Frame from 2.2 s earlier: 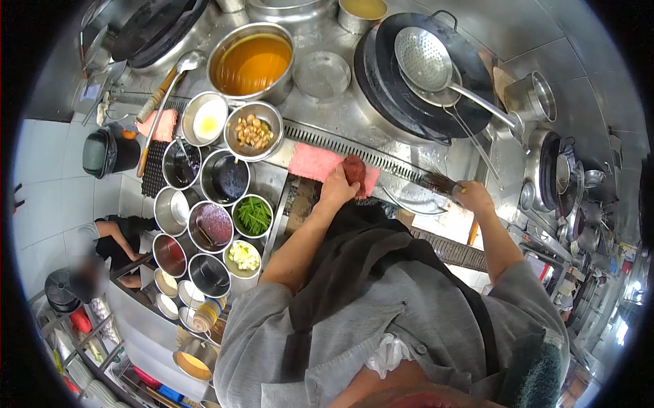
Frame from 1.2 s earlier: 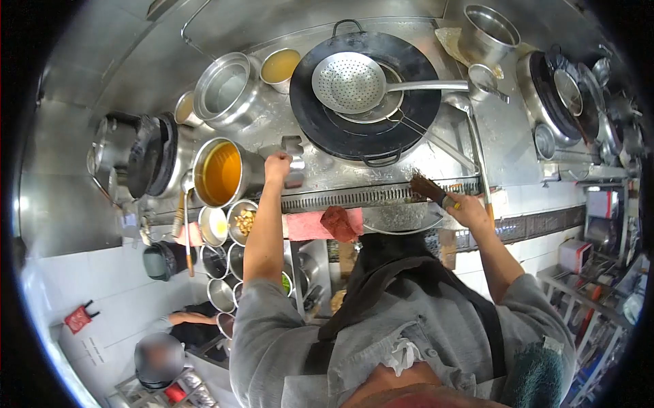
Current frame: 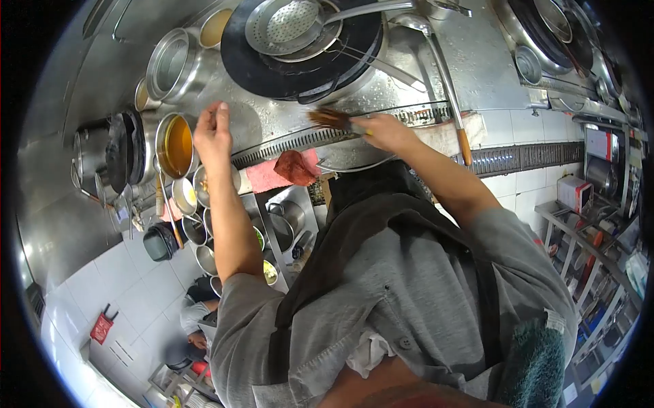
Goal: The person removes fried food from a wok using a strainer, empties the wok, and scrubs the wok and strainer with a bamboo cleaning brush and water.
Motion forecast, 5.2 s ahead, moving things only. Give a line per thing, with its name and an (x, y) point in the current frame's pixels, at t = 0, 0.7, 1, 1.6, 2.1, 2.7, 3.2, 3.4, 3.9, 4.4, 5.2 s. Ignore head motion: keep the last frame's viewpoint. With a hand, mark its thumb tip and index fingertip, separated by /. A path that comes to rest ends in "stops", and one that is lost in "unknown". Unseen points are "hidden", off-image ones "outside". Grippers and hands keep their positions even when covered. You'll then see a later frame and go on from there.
bamboo cleaning brush: (340, 121) (244, 142) (269, 133) (386, 116) (432, 120) (572, 167) (538, 124) (496, 95) (451, 111) (426, 118) (419, 107)
long steel ladle with wooden handle: (446, 82) (446, 82) (446, 82) (446, 82) (446, 82) (447, 83) (447, 125) (402, 124) (419, 96) (452, 62) (397, 71)
left hand: (224, 106)/(220, 104) (263, 172)/(248, 172) (265, 174)/(250, 172) (265, 177)/(249, 172) (321, 143)/(314, 132) (471, 145)/(475, 144) (470, 158)/(478, 144) (417, 160)/(409, 147) (437, 117)/(434, 80) (488, 59)/(483, 36) (444, 34)/(427, 6)
right hand: (368, 136)/(355, 120) (299, 144)/(291, 134) (318, 138)/(310, 131) (424, 131)/(409, 120) (429, 131)/(421, 128) (541, 186)/(542, 177) (513, 142)/(515, 130) (481, 109)/(485, 89) (463, 116)/(459, 113) (443, 124)/(441, 121) (438, 110)/(425, 101)

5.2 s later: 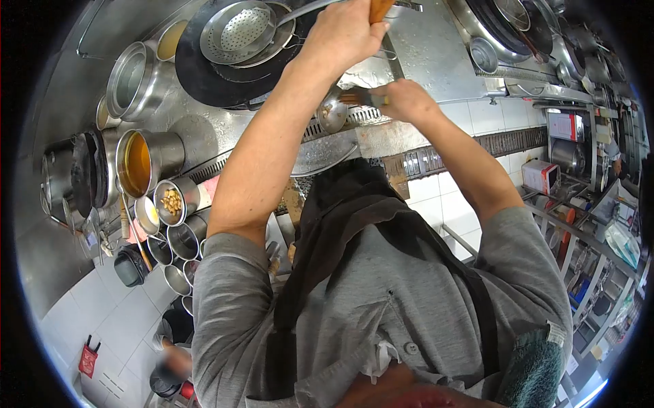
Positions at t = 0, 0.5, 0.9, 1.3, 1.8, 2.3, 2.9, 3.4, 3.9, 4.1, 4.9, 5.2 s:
bamboo cleaning brush: (363, 98) (348, 97) hidden hidden hidden hidden (405, 103) (404, 101) (412, 112) stops
long steel ladle with wooden handle: (345, 69) (338, 66) (333, 74) (332, 71) (331, 65) (341, 58) (286, 152) (297, 154) (414, 143) (473, 157) (543, 211) (558, 233)
left hand: (388, 24)/outside (370, 5)/outside (376, 43)/(367, 15) (377, 28)/(366, 2) (375, 22)/outside (368, 11)/outside (238, 200)/(241, 196) (263, 230)/(264, 216) (368, 209)/(370, 192) (456, 203)/(454, 195) (550, 217)/(549, 213) (565, 223)/(565, 220)
right hand: (388, 104)/(375, 97) (375, 104)/(365, 97) (364, 124)/(365, 121) (357, 120)/(356, 119) (334, 132)/(335, 128) (388, 108)/(387, 107) (426, 118)/(421, 131) (415, 117)/(420, 115) (437, 219)/(440, 225) (436, 227)/(435, 233) (503, 254)/(492, 260) (545, 245)/(533, 245)

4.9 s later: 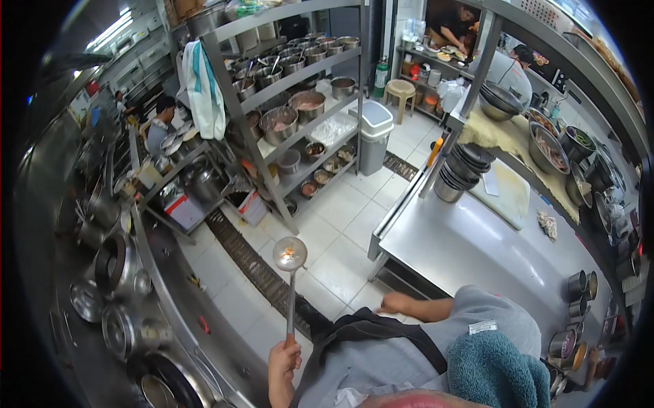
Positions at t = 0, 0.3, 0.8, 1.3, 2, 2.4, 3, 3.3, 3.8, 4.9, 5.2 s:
long steel ladle with wooden handle: (291, 304) (281, 234) (320, 170) (372, 158) (382, 129) (381, 125) (362, 162) (331, 260) (325, 337) outside outside
left hand: (300, 346)/(297, 346) (273, 276)/(270, 277) (303, 203)/(306, 205) (275, 202)/(277, 206) (278, 178)/(276, 181) (265, 197)/(264, 203) (252, 208)/(253, 212) (249, 202)/(251, 206) (288, 214)/(290, 216) (436, 362)/(432, 359) outside
right hand: (373, 312)/(386, 310) (319, 262)/(332, 274) (307, 193)/(305, 198) (365, 171)/(363, 172) (389, 145)/(390, 140) (386, 143)/(388, 137) (350, 179)/(352, 180) (322, 265)/(325, 271) (310, 336)/(314, 339) (385, 402)/(382, 402) outside

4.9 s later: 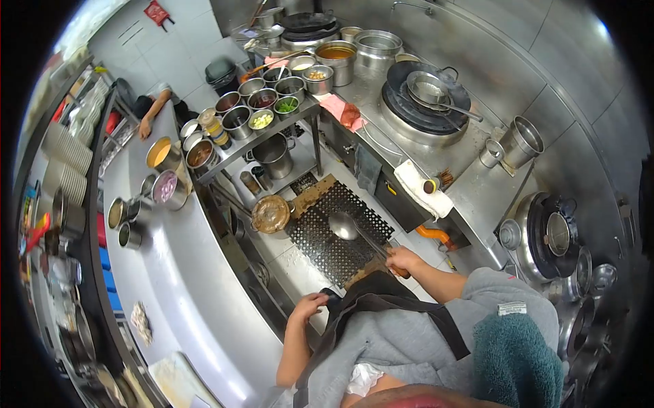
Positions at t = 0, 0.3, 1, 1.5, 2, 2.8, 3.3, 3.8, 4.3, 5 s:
long steel ladle with wooden handle: (370, 243) (344, 135) (358, 48) (387, 42) (362, 24) (341, 26) (357, 21) (372, 28) (381, 14) (374, 28)
left hand: (327, 297)/(327, 297) (366, 210)/(370, 205) (351, 79)/(349, 77) (373, 48)/(372, 48) (352, 31)/(351, 31) (327, 26)/(328, 29) (343, 29)/(341, 30) (370, 27)/(367, 27) (376, 20)/(374, 19) (371, 23)/(369, 22)
right hand: (389, 268)/(390, 264) (356, 183)/(356, 170) (394, 141)/(394, 147) (390, 169)/(390, 182) (360, 210)/(353, 219) (377, 185)/(376, 195) (378, 182)/(377, 192) (365, 205)/(363, 213) (365, 206)/(362, 213) (368, 211)/(364, 218)

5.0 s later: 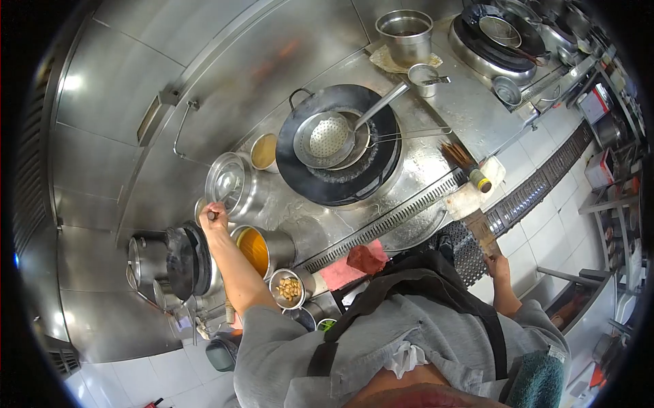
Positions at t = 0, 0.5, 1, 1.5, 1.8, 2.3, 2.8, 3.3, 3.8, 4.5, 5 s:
bamboo cleaning brush: (467, 168) (467, 168) (465, 162) (401, 89) (441, 144) (428, 185) (363, 232) (472, 190) (480, 175) (422, 106) (440, 144)
long steel ladle with wooden handle: (220, 200) (207, 133) (229, 189) (245, 221) (242, 226) (249, 246) (244, 268) (215, 213) (224, 198) (257, 107) (235, 173)
left hand: (211, 202)/(210, 206) (206, 144)/(202, 146) (227, 220)/(228, 218) (252, 269)/(251, 266) (253, 275)/(251, 270) (262, 295)/(260, 289) (265, 314)/(260, 303) (228, 225)/(230, 226) (215, 203)/(214, 208) (247, 127)/(246, 128) (237, 213)/(230, 210)
right hand: (486, 258)/(489, 261) (500, 220)/(503, 217) (480, 178)/(480, 158) (411, 97)/(410, 91) (462, 137)/(452, 131) (444, 190)/(440, 180) (382, 228)/(368, 224) (487, 205)/(486, 189) (497, 192)/(497, 176) (433, 116)/(432, 105) (456, 142)/(452, 135)

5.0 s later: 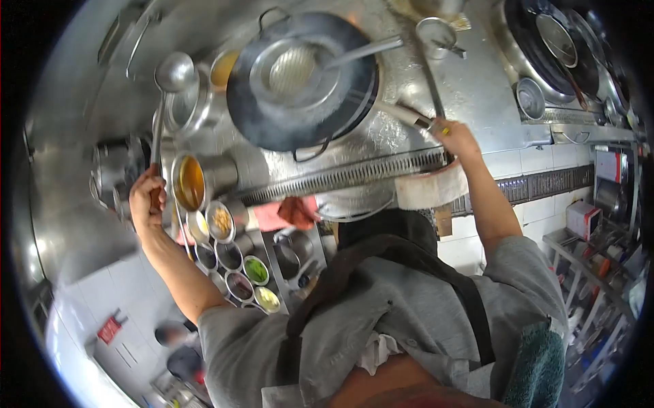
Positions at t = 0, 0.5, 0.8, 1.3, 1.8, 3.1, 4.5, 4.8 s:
bamboo cleaning brush: (421, 120) (327, 184) (249, 181) (232, 206) (372, 181) (444, 183) (436, 164) (436, 161)
long steel ladle with wooden handle: (158, 128) (175, 226) (184, 232) (187, 226) (187, 231) (414, 143) (425, 150) (425, 150)
left hand: (155, 179)/(155, 165) (189, 279)/(183, 262) (200, 287)/(194, 269) (201, 282)/(194, 264) (202, 293)/(195, 275) (401, 223)/(392, 192) (306, 220)/(299, 215) (302, 211)/(291, 208)
right hand: (437, 132)/(437, 120) (337, 188)/(339, 172) (259, 185)/(258, 173) (244, 205)/(242, 202) (401, 195)/(389, 178) (455, 208)/(460, 188) (451, 195)/(457, 178) (448, 191)/(455, 173)

